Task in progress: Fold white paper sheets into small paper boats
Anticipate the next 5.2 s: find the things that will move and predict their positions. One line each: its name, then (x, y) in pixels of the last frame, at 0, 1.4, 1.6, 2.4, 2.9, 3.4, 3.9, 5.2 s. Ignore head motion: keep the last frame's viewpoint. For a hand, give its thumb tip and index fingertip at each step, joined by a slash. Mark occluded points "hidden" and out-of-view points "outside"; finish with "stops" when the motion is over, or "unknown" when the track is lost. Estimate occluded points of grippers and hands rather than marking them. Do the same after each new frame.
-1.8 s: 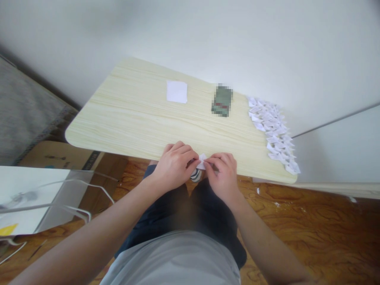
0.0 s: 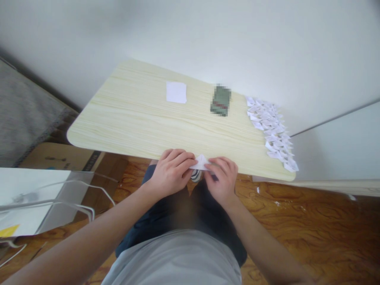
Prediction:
small folded white paper: (201, 163) (205, 154) (204, 155) (206, 153) (205, 155) (205, 155) (204, 152) (222, 52)
left hand: (192, 170)/(198, 165) (199, 150)/(200, 150) (198, 150)/(199, 151) (202, 150)/(200, 153) (205, 153)/(202, 155) (203, 151)/(201, 156) (200, 147)/(197, 153) (188, 90)/(179, 90)
right hand: (208, 170)/(205, 167) (213, 152)/(212, 152) (213, 153)/(211, 153) (211, 155)/(214, 152) (208, 154)/(208, 154) (209, 153)/(208, 155) (213, 149)/(210, 151) (227, 52)/(225, 58)

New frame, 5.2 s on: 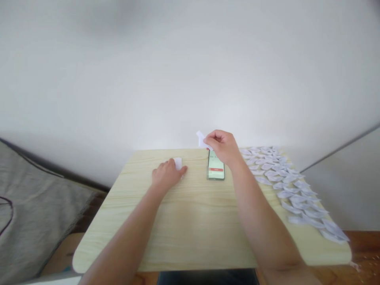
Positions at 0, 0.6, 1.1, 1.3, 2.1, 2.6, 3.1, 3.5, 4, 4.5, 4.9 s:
small folded white paper: (202, 141) (193, 148) (211, 128) (210, 131) (207, 138) (213, 133) (213, 141) (215, 142) (205, 135) (208, 133) (209, 135)
left hand: (185, 166)/(177, 168) (183, 159)/(181, 163) (206, 125)/(207, 129) (206, 124)/(208, 130) (203, 128)/(204, 136) (206, 130)/(210, 128) (206, 135)/(210, 129) (207, 136)/(210, 134) (200, 127)/(202, 131) (205, 131)/(207, 137) (205, 130)/(207, 138)
right hand: (206, 140)/(206, 144) (196, 148)/(196, 151) (216, 128)/(212, 132) (213, 134)/(212, 135) (210, 139)/(205, 140) (210, 133)/(210, 136) (205, 137)/(212, 144) (206, 137)/(212, 144) (214, 130)/(211, 123) (207, 135)/(210, 139) (206, 139)/(210, 144)

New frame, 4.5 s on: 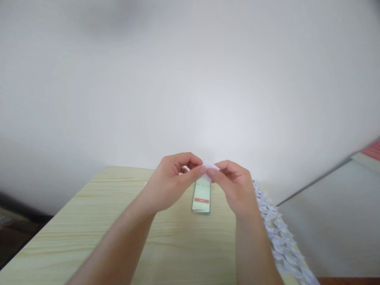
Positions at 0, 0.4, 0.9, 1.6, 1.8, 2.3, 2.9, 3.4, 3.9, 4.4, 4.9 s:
small folded white paper: (209, 169) (210, 170) (212, 169) (210, 166) (208, 169) (210, 176) (210, 175) (206, 178) (204, 163) (204, 168) (207, 167)
left hand: (207, 167)/(206, 171) (207, 166)/(207, 173) (203, 175)/(209, 176) (202, 172)/(204, 161) (199, 167)/(202, 167) (200, 176)/(211, 171) (208, 174)/(210, 171) (207, 173)/(207, 166) (203, 165)/(201, 152) (202, 172)/(202, 165) (201, 172)/(201, 167)
right hand: (209, 170)/(209, 174) (207, 173)/(209, 179) (209, 172)/(211, 178) (210, 173)/(210, 174) (211, 175)/(210, 168) (213, 172)/(218, 162) (213, 171)/(217, 167) (211, 175)/(213, 179) (207, 169)/(209, 175) (210, 172)/(209, 164) (213, 171)/(213, 166)

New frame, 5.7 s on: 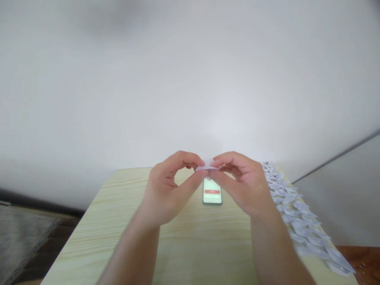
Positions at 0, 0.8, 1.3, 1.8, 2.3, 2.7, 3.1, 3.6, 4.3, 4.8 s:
small folded white paper: (207, 168) (208, 249) (207, 245) (209, 246) (207, 249) (206, 247) (207, 247) (207, 245) (213, 234) (213, 239)
left hand: (205, 173)/(203, 167) (201, 251)/(200, 251) (201, 248)/(200, 247) (203, 243)/(202, 244) (203, 244)/(202, 244) (201, 245)/(204, 239) (201, 244)/(206, 241) (200, 245)/(209, 237) (207, 236)/(207, 234) (208, 245)/(210, 244)
right hand: (209, 171)/(212, 168) (215, 247)/(217, 249) (215, 241)/(217, 246) (214, 240)/(217, 245) (212, 238)/(215, 240) (212, 240)/(214, 238) (211, 243)/(214, 242) (219, 242)/(215, 240) (218, 238)/(217, 237) (221, 245)/(217, 244)

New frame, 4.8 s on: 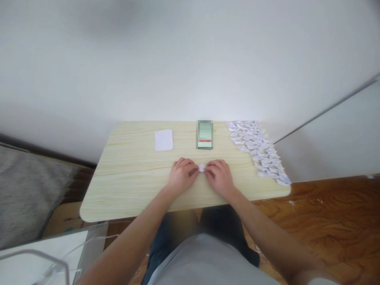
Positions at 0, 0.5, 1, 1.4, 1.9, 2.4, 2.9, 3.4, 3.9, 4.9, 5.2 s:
right hand: (207, 171)/(204, 171) (205, 167)/(208, 170) (205, 167)/(209, 171) (206, 167)/(208, 167) (208, 169)/(208, 169) (207, 169)/(207, 169) (206, 171)/(206, 168) (206, 171)/(206, 168) (206, 169)/(204, 167) (205, 166)/(202, 162) (204, 163)/(202, 161)

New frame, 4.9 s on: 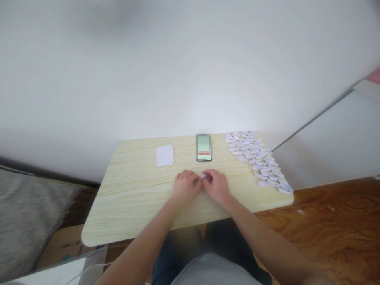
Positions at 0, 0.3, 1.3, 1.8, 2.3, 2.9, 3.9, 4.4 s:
small folded white paper: (203, 177) (202, 175) (203, 175) (202, 176) (202, 175) (201, 174) (203, 158) (202, 163)
left hand: (199, 180)/(200, 182) (199, 179)/(199, 183) (200, 177)/(201, 176) (200, 178)/(200, 178) (202, 178)/(202, 176) (202, 175)/(202, 173) (203, 159)/(204, 155) (202, 162)/(202, 159)
right hand: (206, 179)/(203, 174) (204, 175)/(202, 174) (206, 173)/(203, 173) (205, 178)/(205, 176) (205, 176)/(205, 173) (204, 174)/(203, 172) (204, 159)/(205, 157) (204, 168)/(204, 158)

